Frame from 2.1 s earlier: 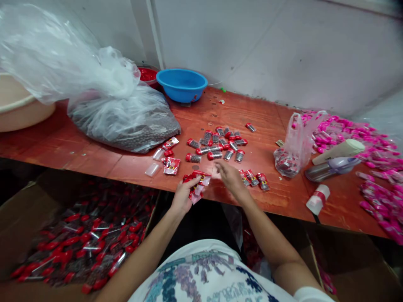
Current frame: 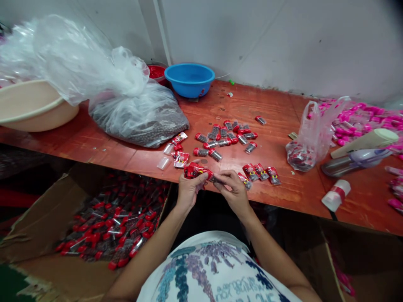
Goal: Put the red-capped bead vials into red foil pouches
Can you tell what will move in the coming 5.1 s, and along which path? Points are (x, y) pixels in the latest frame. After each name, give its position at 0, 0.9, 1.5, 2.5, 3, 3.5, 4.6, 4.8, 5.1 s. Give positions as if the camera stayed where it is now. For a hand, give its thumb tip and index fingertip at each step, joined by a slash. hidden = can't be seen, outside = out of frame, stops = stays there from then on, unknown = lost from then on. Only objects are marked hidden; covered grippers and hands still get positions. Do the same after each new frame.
stack of red foil pouches: (194, 174) (193, 173) (192, 174) (194, 173) (196, 173) (198, 175) (202, 183) (204, 186) (207, 186)
left hand: (208, 174)/(199, 161) (205, 173)/(199, 160) (205, 173)/(197, 162) (211, 179)/(203, 174) (213, 181)/(206, 169) (214, 178)/(208, 175) (214, 180)/(210, 181) (218, 182)/(213, 183) (221, 185)/(213, 184)
right hand: (218, 184)/(214, 175) (218, 188)/(216, 176) (219, 189)/(215, 177) (218, 186)/(219, 173) (217, 185)/(218, 177) (220, 184)/(224, 173) (219, 191)/(220, 177) (219, 190)/(221, 180) (221, 190)/(223, 184)

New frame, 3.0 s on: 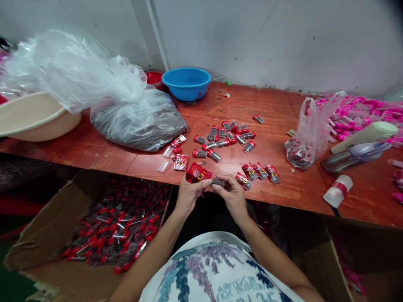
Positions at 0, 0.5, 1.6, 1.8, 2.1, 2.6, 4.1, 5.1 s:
stack of red foil pouches: (194, 174) (196, 176) (200, 184) (202, 186) (206, 186) (207, 186) (189, 179) (190, 176)
red-capped bead vial: (213, 180) (214, 175) (213, 176) (214, 177) (216, 178) (257, 169) stops
red-capped bead vial: (214, 155) (214, 155) (214, 155) (214, 155) (214, 155) (214, 155) (208, 175) (205, 175)
left hand: (211, 181)/(204, 170) (212, 178)/(207, 176) (213, 180)/(208, 181) (216, 182)/(212, 183) (219, 185)/(212, 184) (213, 181)/(211, 179) (193, 170)/(191, 169) (203, 175)/(200, 171)
right hand: (215, 186)/(216, 177) (219, 184)/(222, 173) (218, 191)/(218, 178) (218, 190)/(220, 180) (220, 190)/(222, 184) (255, 173)/(259, 168) (210, 179)/(208, 172) (214, 183)/(211, 173)

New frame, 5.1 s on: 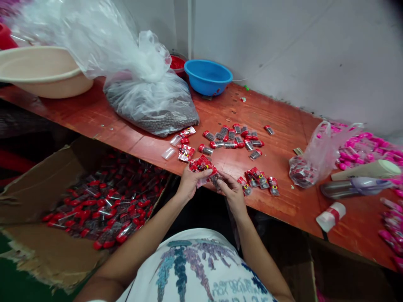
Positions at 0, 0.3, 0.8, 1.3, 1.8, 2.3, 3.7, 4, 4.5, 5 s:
stack of red foil pouches: (198, 169) (201, 168) (208, 174) (214, 182) (206, 176) (188, 173) (194, 173) stops
red-capped bead vial: (212, 172) (214, 172) (216, 173) (236, 175) (246, 176) stops
red-capped bead vial: (205, 150) (205, 150) (205, 150) (205, 150) (205, 150) (205, 150) (213, 172) (212, 171) (214, 172) (208, 175)
left hand: (212, 171)/(208, 166) (216, 175)/(210, 164) (221, 179)/(216, 169) (222, 181)/(221, 171) (215, 174)/(210, 169) (196, 167)/(192, 163) (198, 162)/(198, 161) (200, 163)/(198, 161) stops
right hand: (219, 181)/(218, 171) (221, 182)/(220, 173) (221, 185)/(224, 170) (241, 182)/(242, 174) (219, 175)/(217, 167) (202, 168)/(197, 159) (218, 178)/(216, 169) (217, 178)/(215, 169) (219, 179)/(217, 169) (215, 181)/(212, 173)

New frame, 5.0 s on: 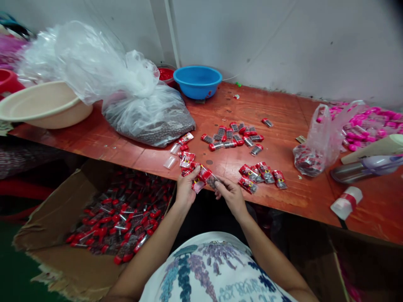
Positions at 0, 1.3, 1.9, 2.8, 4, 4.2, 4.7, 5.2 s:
stack of red foil pouches: (195, 179) (198, 176) (200, 179) (216, 184) (191, 178) (192, 179) (200, 180) (201, 180)
red-capped bead vial: (210, 178) (212, 176) (210, 175) (227, 177) hidden hidden hidden hidden
red-capped bead vial: (216, 146) (216, 146) (216, 146) (216, 146) (211, 154) (212, 165) (219, 177) (219, 180)
left hand: (201, 168)/(197, 166) (210, 174)/(203, 170) (213, 179)/(208, 175) (225, 184)/(220, 172) (196, 169)/(193, 167) (195, 170)/(192, 169) (203, 171)/(202, 170) (205, 169)/(202, 169)
right hand: (217, 184)/(213, 176) (222, 185)/(218, 175) (219, 186)/(216, 176) (235, 180)/(235, 178) (211, 156)/(209, 154) (213, 168)/(210, 163) (218, 182)/(217, 170) (218, 184)/(216, 171)

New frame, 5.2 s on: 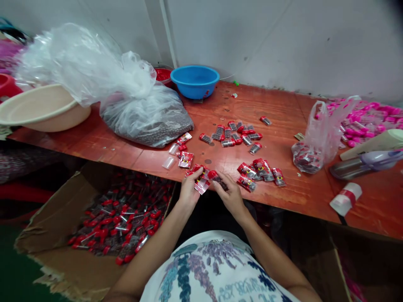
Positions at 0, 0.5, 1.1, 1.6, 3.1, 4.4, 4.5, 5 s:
stack of red foil pouches: (200, 180) (197, 178) (199, 172) (201, 174) (209, 180) (183, 177) (186, 177) (196, 178)
red-capped bead vial: (217, 179) (215, 179) (216, 178) (216, 178) (235, 171) (232, 167) stops
red-capped bead vial: (206, 138) (206, 138) (206, 138) (206, 138) (206, 138) (205, 153) (208, 159) (218, 170)
left hand: (204, 169)/(201, 169) (206, 169)/(201, 169) (214, 178)/(207, 171) (217, 182)/(210, 167) (216, 177)/(210, 166) (186, 165)/(184, 164) (188, 165)/(186, 165) (201, 167)/(198, 165)
right hand: (216, 183)/(214, 170) (214, 184)/(215, 176) (218, 184)/(217, 176) (219, 184)/(218, 178) (234, 176)/(236, 169) (205, 156)/(203, 152) (208, 162)/(207, 157) (220, 175)/(219, 168)

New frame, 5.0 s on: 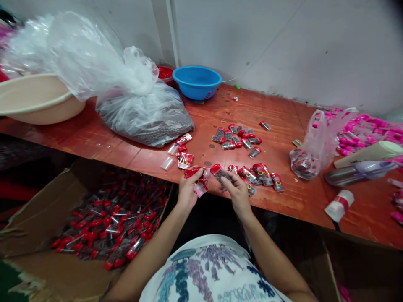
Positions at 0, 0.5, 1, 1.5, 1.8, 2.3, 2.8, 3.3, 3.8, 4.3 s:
stack of red foil pouches: (197, 180) (199, 180) (198, 179) (196, 175) (198, 175) (201, 174) (205, 175) (205, 180) (209, 183) (205, 176)
red-capped bead vial: (220, 174) (222, 174) (222, 175) (217, 179) (218, 181) (219, 179) (218, 178) (223, 177) (238, 172) hidden
left hand: (203, 170)/(199, 168) (204, 169)/(201, 168) (204, 169)/(202, 168) (205, 169)/(199, 165) (211, 176)/(204, 164) (216, 179)/(209, 167) (220, 181)/(213, 177) (218, 180)/(212, 173) (217, 177)/(212, 169) (210, 175)/(212, 172)
right hand: (223, 179)/(221, 171) (225, 178)/(223, 171) (224, 180)/(222, 173) (221, 186)/(220, 177) (220, 187)/(218, 177) (222, 188)/(220, 178) (221, 186)/(221, 181) (223, 187)/(224, 176) (241, 179)/(242, 172) (212, 178)/(211, 174)

